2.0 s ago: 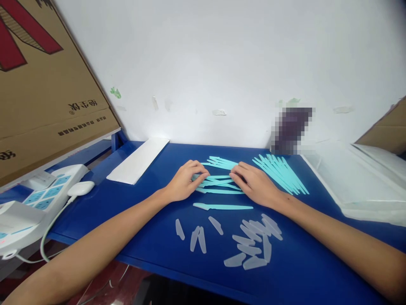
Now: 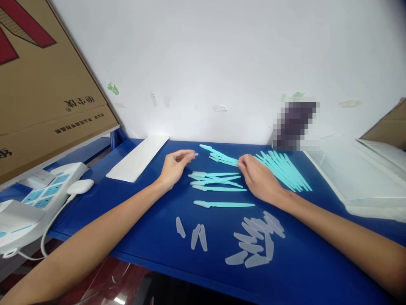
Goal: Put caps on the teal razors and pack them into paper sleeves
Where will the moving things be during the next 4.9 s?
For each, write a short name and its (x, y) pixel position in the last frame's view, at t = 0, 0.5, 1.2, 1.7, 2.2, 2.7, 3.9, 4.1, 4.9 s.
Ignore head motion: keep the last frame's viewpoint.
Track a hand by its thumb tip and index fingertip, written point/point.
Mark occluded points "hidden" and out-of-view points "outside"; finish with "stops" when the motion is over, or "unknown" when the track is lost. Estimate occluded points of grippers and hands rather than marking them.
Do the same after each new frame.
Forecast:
translucent razor cap: (194, 154) (192, 152) (198, 165) (200, 168) hidden hidden hidden hidden hidden
teal razor: (219, 154) (216, 156) (218, 166) (218, 169) stops
left hand: (195, 154)/(195, 153) (193, 153)/(191, 150) (202, 167)/(203, 165) (203, 168)/(203, 166) (203, 167)/(204, 167) (221, 212)/(223, 207) (188, 151)/(187, 162) (192, 153)/(189, 165) (192, 151)/(189, 165)

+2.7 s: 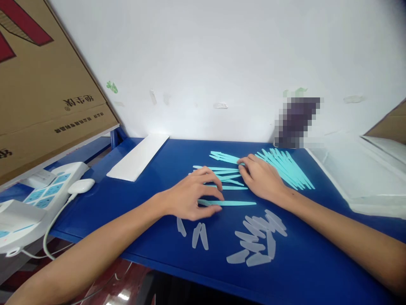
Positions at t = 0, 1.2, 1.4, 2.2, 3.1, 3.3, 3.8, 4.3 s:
teal razor: hidden (223, 156) (220, 158) (217, 161) (221, 169) hidden hidden hidden
left hand: (223, 211)/(224, 205) (189, 149)/(187, 161) (192, 151)/(189, 164) (192, 149)/(189, 163) (206, 169)/(195, 185) (233, 216)/(236, 215) (243, 236)/(248, 228) (242, 232)/(243, 229)

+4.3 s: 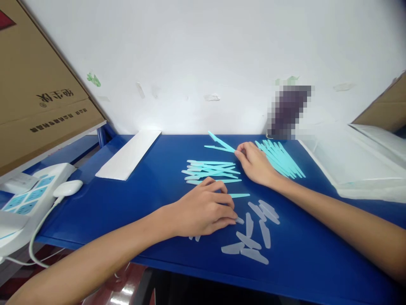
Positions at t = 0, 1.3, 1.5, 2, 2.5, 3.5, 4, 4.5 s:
translucent razor cap: (239, 220) (198, 158) hidden hidden hidden hidden hidden hidden
translucent razor cap: (249, 225) (249, 225) (249, 225) (249, 225) (242, 219) (186, 144) (193, 146) (193, 147)
teal razor: (223, 143) (214, 158) (214, 162) hidden hidden hidden hidden hidden
left hand: (236, 224)/(237, 221) (199, 158)/(199, 158) (197, 158)/(199, 155) (228, 206)/(237, 203) (237, 213)/(236, 213) (190, 142)/(189, 146) (196, 148)/(194, 147) (194, 147)/(194, 146)
right hand: (237, 151)/(237, 156) (230, 158)/(230, 163) (233, 155)/(230, 156) (237, 154)/(233, 154) (237, 150)/(237, 156) stops

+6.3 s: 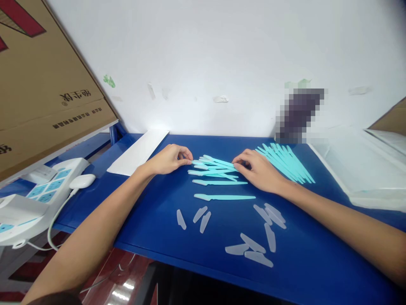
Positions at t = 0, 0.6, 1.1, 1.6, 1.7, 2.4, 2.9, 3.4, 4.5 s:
left hand: (194, 163)/(192, 163) (188, 153)/(187, 153) (191, 146)/(188, 144) (203, 155)/(202, 153) (204, 154)/(203, 152) (198, 158)/(202, 158) (200, 155)/(201, 157) (203, 159)/(204, 158) (200, 156)/(201, 159)
right hand: (235, 163)/(234, 168) (237, 162)/(234, 167) (233, 165)/(232, 159) (235, 166)/(236, 171) (234, 167)/(235, 172) (234, 162)/(235, 165) (236, 160)/(238, 163) (234, 163)/(236, 168) (228, 175)/(222, 157)

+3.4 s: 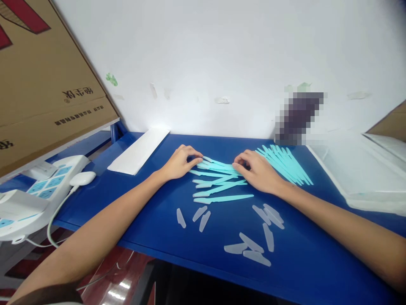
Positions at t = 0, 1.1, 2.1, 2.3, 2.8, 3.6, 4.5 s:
bunch of capped teal razors: (219, 176) (219, 178) (206, 175) (204, 176) (228, 135) (206, 161) (227, 153)
white paper sleeve: (140, 151) (140, 151) (141, 150) (142, 146) (167, 121) (178, 140) (196, 143)
left hand: (203, 159)/(204, 158) (200, 156)/(202, 159) (162, 146)/(146, 137) (162, 143)/(149, 132) (172, 126)/(157, 112) (166, 134)/(182, 134) (186, 132)/(201, 134)
right hand: (234, 164)/(236, 168) (228, 176)/(222, 157) (216, 185)/(221, 181) (213, 182)/(214, 177) (218, 149)/(226, 151) (210, 169)/(213, 166) (208, 137)/(207, 133)

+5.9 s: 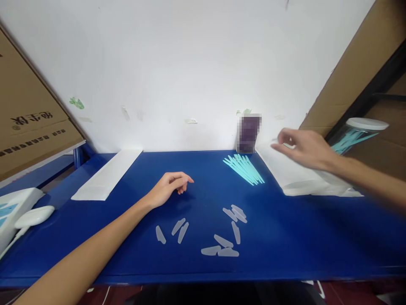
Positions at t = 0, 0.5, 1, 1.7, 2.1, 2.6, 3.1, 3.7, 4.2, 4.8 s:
bunch of teal razors: (243, 169) (243, 169) (243, 169) (243, 169) (243, 169) (243, 169) (235, 166) (197, 174) stops
translucent razor cap: (160, 235) (160, 235) (160, 235) (164, 239) (177, 220) stops
pile of translucent razor caps: (228, 233) (233, 224) (227, 212) (222, 209) stops
left hand: (188, 177)/(193, 185) (242, 256)/(257, 232) (226, 217)/(237, 212) (198, 230)/(211, 202) (203, 190)/(210, 192) (177, 167)/(177, 177) (181, 170)/(182, 180) (178, 170)/(177, 177) (188, 186)/(193, 173) (183, 183)/(191, 182)
right hand: (271, 145)/(276, 144) (241, 154)/(250, 164) (246, 145)/(256, 150) (247, 151)/(253, 158) (242, 160)/(255, 168) (238, 163)/(248, 164) (235, 171)/(241, 176) (202, 176)/(203, 176) (206, 172)/(210, 171) (204, 180)/(200, 179)

